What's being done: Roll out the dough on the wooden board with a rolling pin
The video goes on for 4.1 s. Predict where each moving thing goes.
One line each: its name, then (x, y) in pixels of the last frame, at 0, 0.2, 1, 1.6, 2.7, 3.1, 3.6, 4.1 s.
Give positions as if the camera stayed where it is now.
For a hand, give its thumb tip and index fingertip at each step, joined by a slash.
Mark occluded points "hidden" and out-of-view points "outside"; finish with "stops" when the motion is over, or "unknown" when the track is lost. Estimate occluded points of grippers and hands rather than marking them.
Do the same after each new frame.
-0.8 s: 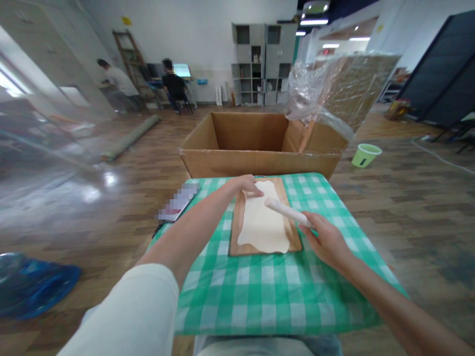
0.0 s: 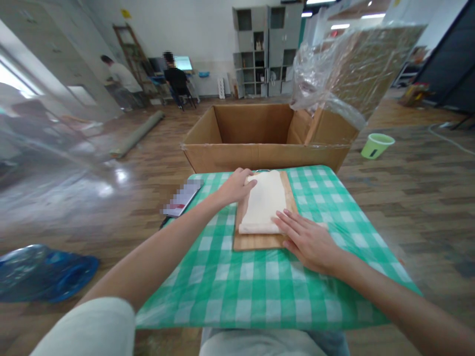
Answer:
wooden rolling pin: (283, 228) (284, 234) (276, 240) (325, 214) (274, 261) (276, 253) stops
left hand: (254, 181)/(254, 179) (263, 194)/(264, 189) (272, 252)/(273, 230) (260, 225)/(261, 211) (226, 226)/(230, 226) (247, 264)/(248, 256) (261, 232)/(262, 228) (262, 226)/(264, 225)
right hand: (286, 242)/(273, 220) (289, 252)/(275, 229) (296, 261)/(282, 238) (343, 233)/(344, 235) (299, 271)/(300, 266) (304, 258)/(304, 252) (287, 236)/(287, 238) (292, 225)/(288, 226)

